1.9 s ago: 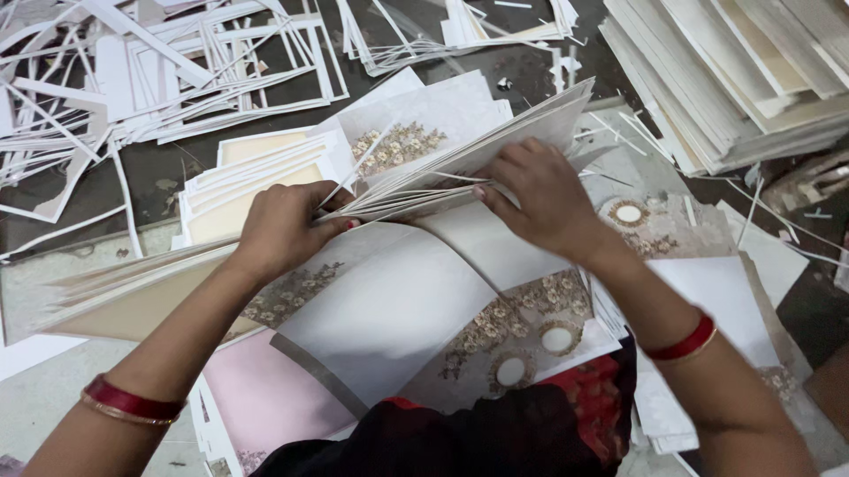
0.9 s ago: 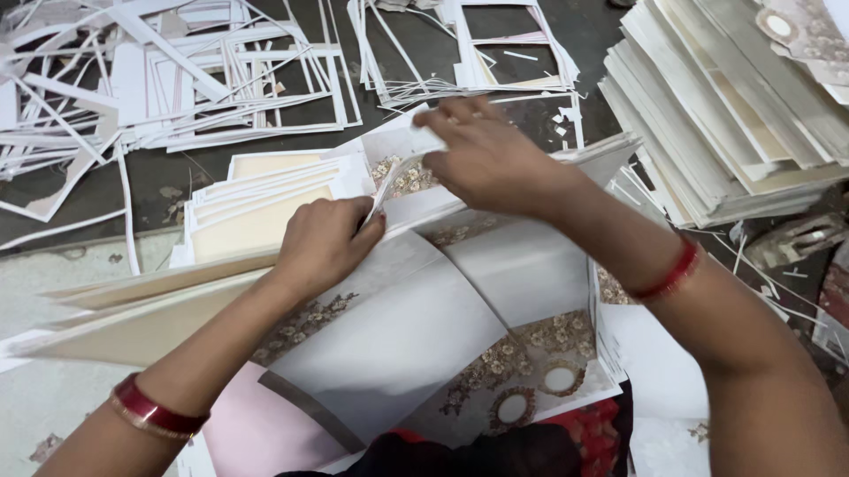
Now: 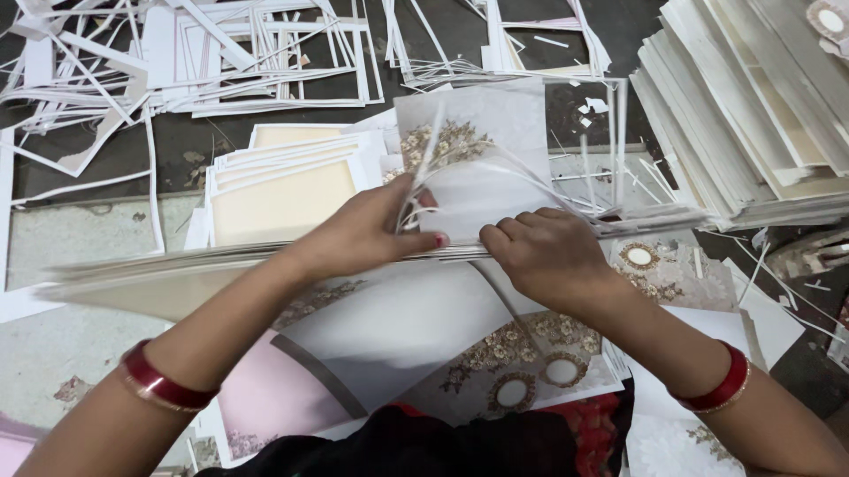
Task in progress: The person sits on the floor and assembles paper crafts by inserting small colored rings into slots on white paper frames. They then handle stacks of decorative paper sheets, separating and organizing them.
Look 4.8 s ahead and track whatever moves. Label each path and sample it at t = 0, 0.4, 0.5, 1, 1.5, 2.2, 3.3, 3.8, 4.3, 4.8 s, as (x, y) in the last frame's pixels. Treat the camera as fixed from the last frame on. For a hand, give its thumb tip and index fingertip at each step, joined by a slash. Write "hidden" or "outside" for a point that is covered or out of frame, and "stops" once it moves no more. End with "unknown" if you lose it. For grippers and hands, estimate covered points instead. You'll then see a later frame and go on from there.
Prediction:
stack of grey floral card sheets: (511, 285) (507, 300) (503, 297) (527, 280) (539, 268) (522, 272) (494, 276) (435, 257) (444, 235) (449, 247)
stack of beige and pink card sheets: (166, 285) (241, 268) (251, 255) (193, 318) (201, 319) (212, 321) hidden hidden hidden hidden
bunch of long white paper edge strips: (511, 172) (527, 193) (527, 193) (682, 161) (695, 236) (683, 198) (671, 172) (634, 325) (631, 317) (701, 328)
left hand: (424, 226)/(416, 204) (338, 141)/(316, 68) (364, 194)/(355, 138) (360, 299)/(379, 270) (349, 285)/(348, 255) (393, 286)/(383, 268) (354, 271)/(325, 265) (271, 254)/(267, 223) (299, 215)/(286, 224) (288, 242)/(281, 231)
right hand: (504, 242)/(503, 242) (514, 268)/(500, 260) (516, 264)/(498, 252) (622, 223)/(670, 220) (698, 248)/(755, 239) (740, 89)/(758, 124) (797, 67)/(736, 56) (699, 323)/(691, 316) (508, 436)/(499, 419) (683, 258)/(693, 230)

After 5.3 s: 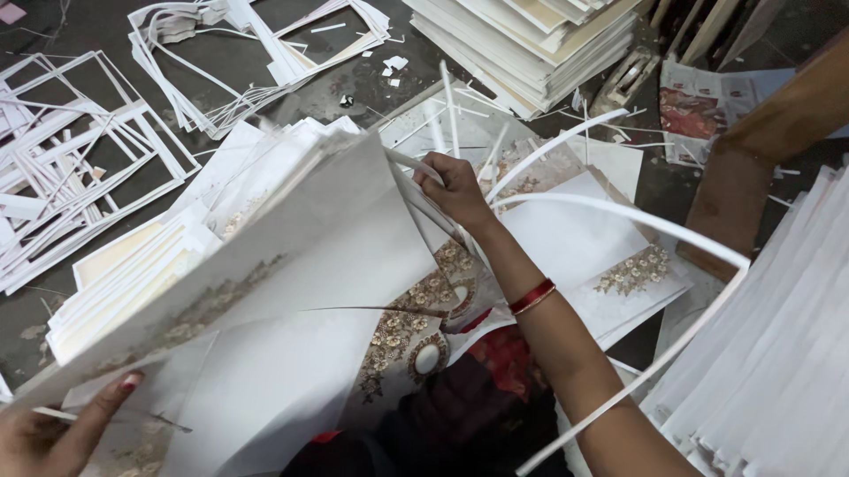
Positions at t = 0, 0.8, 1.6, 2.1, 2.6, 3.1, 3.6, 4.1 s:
stack of grey floral card sheets: (325, 272) (315, 281) (306, 278) (302, 285) (323, 295) (332, 312) (336, 266) (350, 241)
bunch of long white paper edge strips: (517, 192) (513, 224) (501, 238) stops
left hand: (128, 392)/(110, 375) (104, 394)/(85, 371) (85, 403)/(70, 383) (96, 373)/(81, 360) (104, 387)/(94, 366) (136, 403)/(125, 371) (177, 345)/(151, 334) (216, 260)/(194, 253)
right hand: (416, 181)/(414, 178) (475, 150)/(473, 154) (389, 216)/(398, 224) (395, 210)/(402, 219) (384, 250)/(409, 230) (426, 192)/(434, 214) (498, 110)/(528, 53) (268, 319)/(280, 256)

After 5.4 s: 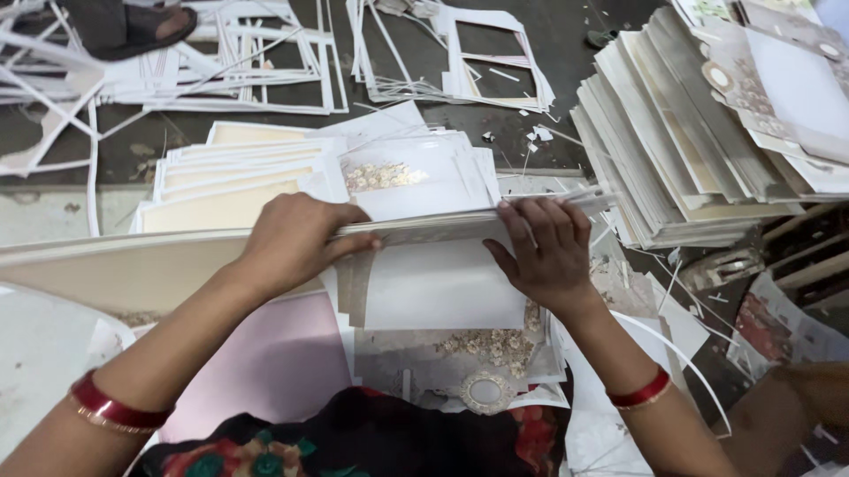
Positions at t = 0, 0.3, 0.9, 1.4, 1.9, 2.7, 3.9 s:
stack of grey floral card sheets: (458, 272) (442, 286) (435, 292) (442, 283) (435, 287) (447, 280) (445, 264)
stack of beige and pink card sheets: (159, 272) (142, 277) (139, 285) (166, 311) (158, 282) (155, 282) (179, 245)
left hand: (379, 245)/(362, 230) (367, 259)/(375, 235) (324, 276)/(343, 251) (347, 256)/(338, 246) (339, 239)/(321, 230) (362, 264)/(356, 253) (349, 172)/(350, 169)
right hand: (486, 235)/(503, 205) (504, 250)/(506, 244) (487, 267)/(498, 243) (476, 219)/(480, 211) (462, 245)/(477, 241) (473, 192)/(511, 190) (453, 156)/(482, 165)

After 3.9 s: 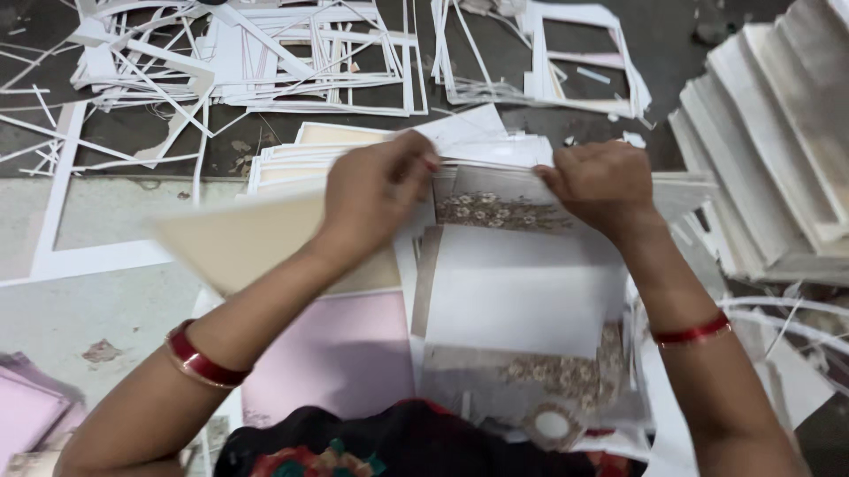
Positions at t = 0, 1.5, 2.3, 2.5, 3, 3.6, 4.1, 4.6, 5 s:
stack of grey floral card sheets: (524, 285) (528, 298) (517, 296) (524, 292) (525, 295) (526, 294) (528, 293) (519, 300) (515, 312)
bunch of thin white paper trimmings: hidden (455, 202) (464, 189) (461, 171) (479, 136) (474, 170) (481, 122) (402, 143) (409, 130)
left hand: (433, 183)/(434, 180) (423, 212)/(414, 213) (425, 212)/(410, 212) (434, 199)/(415, 197) (441, 211)/(415, 205) (455, 236)/(432, 219) (454, 221)/(438, 200) (437, 191)/(424, 200) (411, 181)/(400, 185)
right hand: (542, 168)/(573, 180) (566, 193)/(596, 208) (506, 161)/(515, 159) (510, 148)/(507, 147) (563, 200)/(562, 199) (472, 84)/(480, 68) (577, 189)/(570, 156) (527, 232)/(550, 210) (547, 273)/(549, 262)

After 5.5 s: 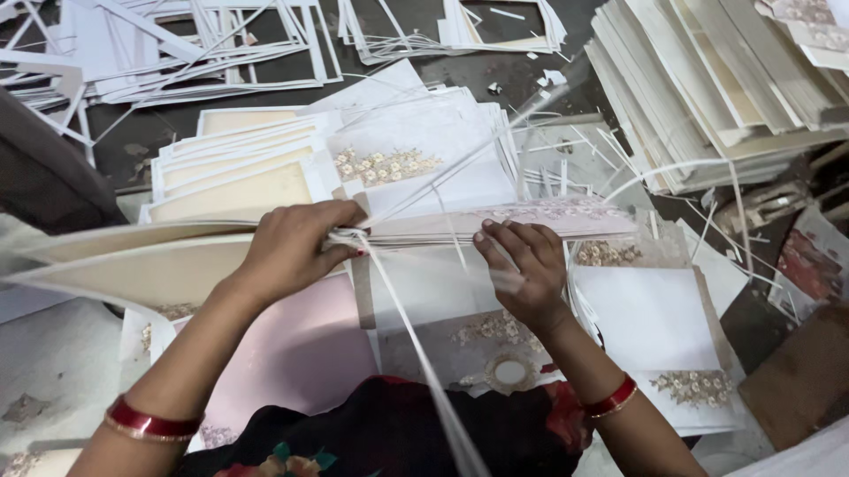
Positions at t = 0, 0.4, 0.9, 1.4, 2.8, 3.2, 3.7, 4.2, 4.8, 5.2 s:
stack of grey floral card sheets: (458, 281) (460, 278) (460, 269) (450, 263) (452, 259) (454, 264) (455, 267) (457, 263) (457, 269) (450, 264)
stack of beige and pink card sheets: (179, 265) (190, 288) (191, 265) (188, 261) (183, 257) (191, 263) (193, 260) (182, 255) (193, 248) (184, 256)
bunch of thin white paper trimmings: (385, 258) (402, 282) (419, 208) (417, 172) (386, 119) (420, 142) (408, 239) (409, 216) (420, 206) (397, 112)
left hand: (360, 252)/(357, 224) (369, 270)/(368, 248) (377, 219)/(374, 198) (386, 178)/(365, 179) (373, 156)/(354, 155) (407, 201)/(373, 175) (419, 216)/(408, 187) (414, 202)/(402, 185) (398, 174)/(380, 168) (374, 151)/(364, 157)
right hand: (493, 247)/(479, 232) (494, 253)/(492, 246) (481, 253)/(490, 231) (479, 206)/(483, 173) (460, 203)/(464, 181) (457, 198)/(466, 184) (466, 199)/(470, 196) (469, 174)/(478, 161) outside (448, 203)/(448, 163)

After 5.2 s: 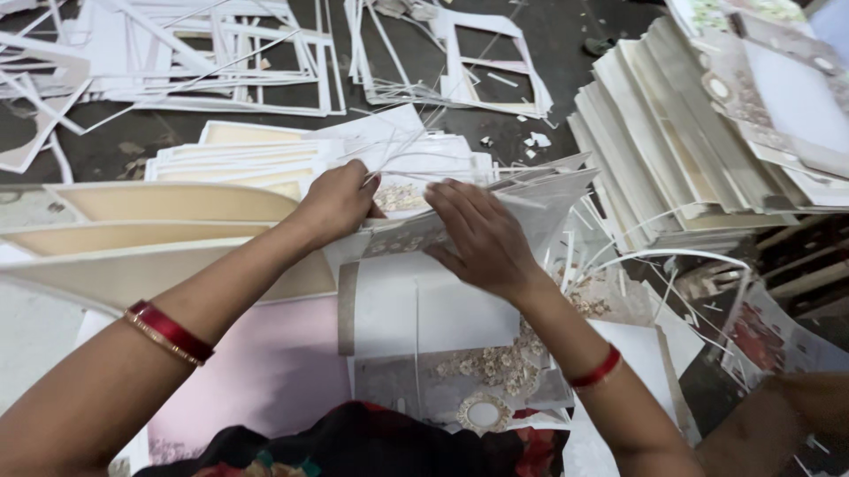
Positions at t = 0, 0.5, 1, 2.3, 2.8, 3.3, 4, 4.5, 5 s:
stack of grey floral card sheets: (431, 298) (438, 309) (437, 301) (582, 211) (471, 256) (358, 254) (248, 202) (273, 236) (247, 232)
stack of beige and pink card sheets: (166, 258) (210, 253) (220, 265) (121, 288) (241, 259) hidden hidden hidden hidden
bunch of thin white paper trimmings: (398, 152) (296, 122) hidden hidden hidden hidden hidden hidden hidden
left hand: (372, 184)/(361, 188) (270, 70)/(271, 85) (261, 251)/(256, 153) (220, 197)/(187, 180) (393, 293)/(384, 231) (266, 317)/(243, 290) (96, 314)/(35, 289) (189, 321)/(167, 308) (187, 318)/(173, 306)
right hand: (438, 239)/(442, 202) (446, 276)/(439, 269) (416, 246)/(422, 233) (757, 146)/(750, 167) unknown

